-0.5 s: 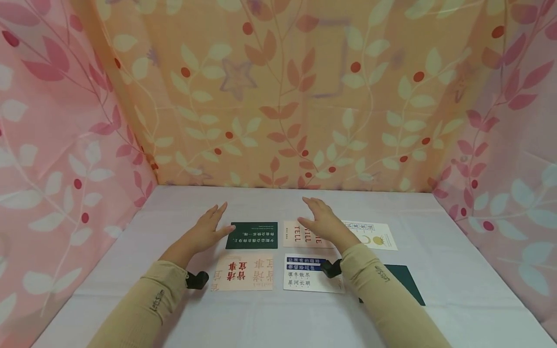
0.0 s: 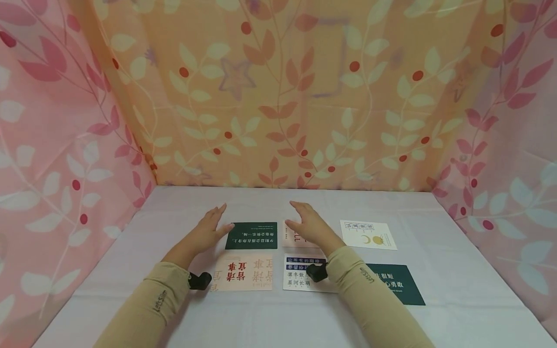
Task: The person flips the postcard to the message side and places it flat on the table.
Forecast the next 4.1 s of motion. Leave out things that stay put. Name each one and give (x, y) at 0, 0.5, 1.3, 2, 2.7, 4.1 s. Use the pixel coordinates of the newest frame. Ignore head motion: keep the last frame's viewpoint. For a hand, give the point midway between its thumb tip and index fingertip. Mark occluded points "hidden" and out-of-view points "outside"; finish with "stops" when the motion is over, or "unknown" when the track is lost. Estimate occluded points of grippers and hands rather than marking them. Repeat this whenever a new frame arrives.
left hand: (228, 215) (227, 218) (227, 221) (225, 224) stops
right hand: (287, 212) (281, 216) (275, 222) (276, 225) (277, 229) (277, 230)

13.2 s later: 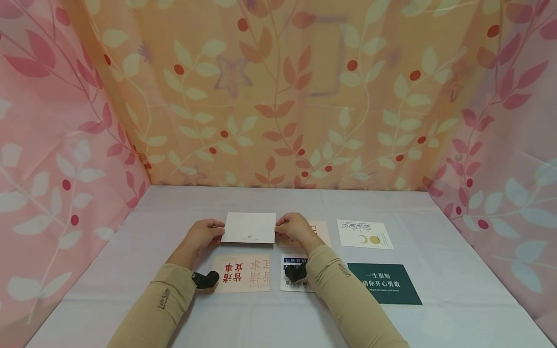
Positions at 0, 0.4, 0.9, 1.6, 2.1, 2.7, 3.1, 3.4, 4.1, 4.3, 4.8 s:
left hand: (222, 229) (221, 231) (220, 233) (220, 233) (220, 234) (221, 231) (224, 229) (230, 228) (252, 224) (256, 224) (266, 223)
right hand: (273, 229) (274, 232) (272, 234) (271, 236) (271, 236) (271, 232) (276, 227) (283, 223) (297, 220) (302, 220) (310, 221)

